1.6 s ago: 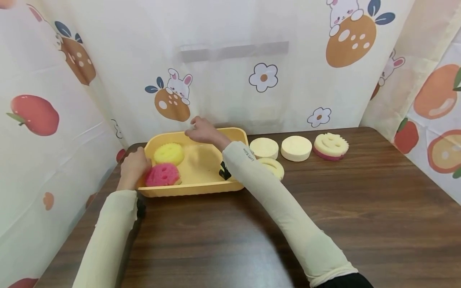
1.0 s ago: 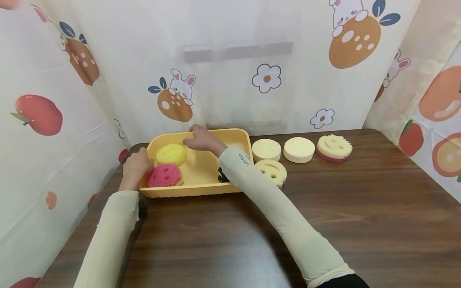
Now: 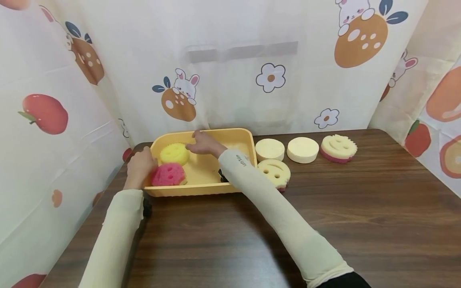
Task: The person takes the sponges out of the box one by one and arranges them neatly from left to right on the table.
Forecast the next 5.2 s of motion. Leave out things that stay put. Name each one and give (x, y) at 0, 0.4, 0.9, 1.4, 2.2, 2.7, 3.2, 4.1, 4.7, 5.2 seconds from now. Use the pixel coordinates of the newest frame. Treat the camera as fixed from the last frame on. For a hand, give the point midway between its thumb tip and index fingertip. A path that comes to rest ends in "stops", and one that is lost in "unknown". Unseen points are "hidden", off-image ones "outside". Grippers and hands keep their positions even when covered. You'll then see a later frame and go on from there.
right hand: (188, 141) (184, 142) (184, 144) (183, 147) (181, 149) (180, 152) (182, 153) (183, 145) stops

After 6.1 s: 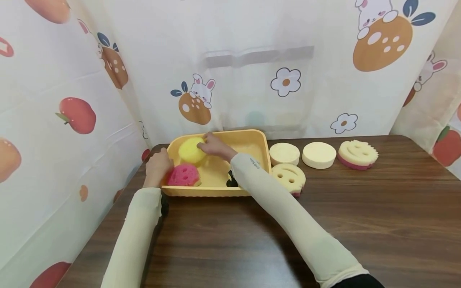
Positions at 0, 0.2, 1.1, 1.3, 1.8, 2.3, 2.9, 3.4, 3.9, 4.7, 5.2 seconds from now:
bright yellow smiley sponge: (192, 150) (192, 150) (194, 145) (193, 143) (192, 139) (192, 138) (197, 136) (203, 133) (215, 134) (226, 133) (233, 137)
right hand: (200, 142) (199, 141) (201, 136) (202, 136) (200, 131) (200, 131) (206, 127) (213, 124) (223, 123) (235, 122) (241, 125)

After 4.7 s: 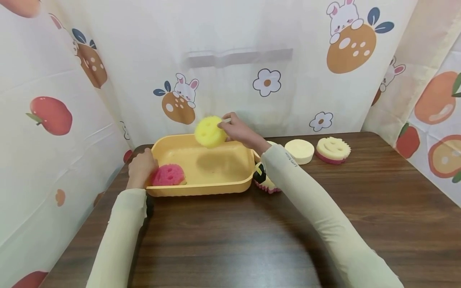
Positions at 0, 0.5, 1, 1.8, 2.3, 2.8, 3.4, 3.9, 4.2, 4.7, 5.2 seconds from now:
bright yellow smiley sponge: (211, 132) (218, 136) (227, 137) (237, 139) (248, 141) (259, 143) (268, 145) (276, 147) (282, 149) (293, 154) (300, 161)
right hand: (219, 121) (226, 124) (234, 125) (245, 127) (258, 129) (269, 130) (279, 132) (288, 135) (295, 136) (305, 140) (312, 146)

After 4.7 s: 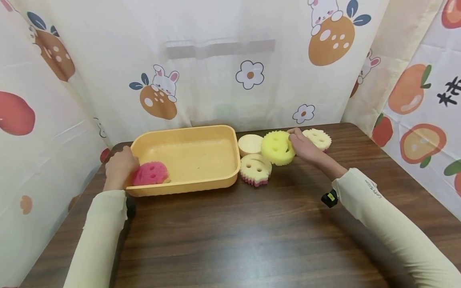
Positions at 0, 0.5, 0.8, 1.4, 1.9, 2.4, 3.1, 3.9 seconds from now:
bright yellow smiley sponge: (278, 148) (285, 154) (288, 156) (290, 161) (290, 164) (289, 166) stops
right hand: (289, 133) (296, 139) (298, 141) (300, 145) (300, 149) (298, 152) (297, 155) (298, 157)

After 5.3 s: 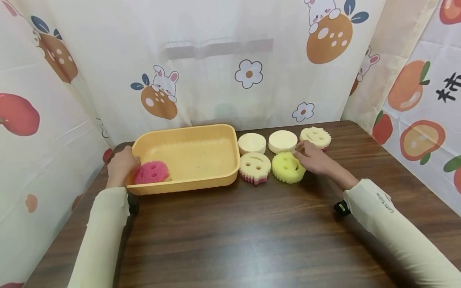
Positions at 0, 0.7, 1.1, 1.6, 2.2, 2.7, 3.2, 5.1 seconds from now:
right hand: (296, 150) (289, 142) (280, 137) (253, 135) (231, 135) (215, 136) (209, 137) (174, 151)

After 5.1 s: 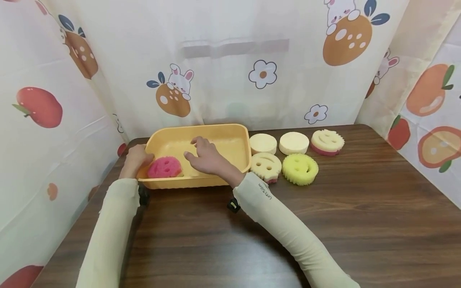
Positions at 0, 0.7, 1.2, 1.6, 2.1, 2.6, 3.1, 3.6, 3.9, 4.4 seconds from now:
right hand: (187, 149) (175, 153) (168, 157) (167, 158) (167, 159) (166, 161) (168, 163) stops

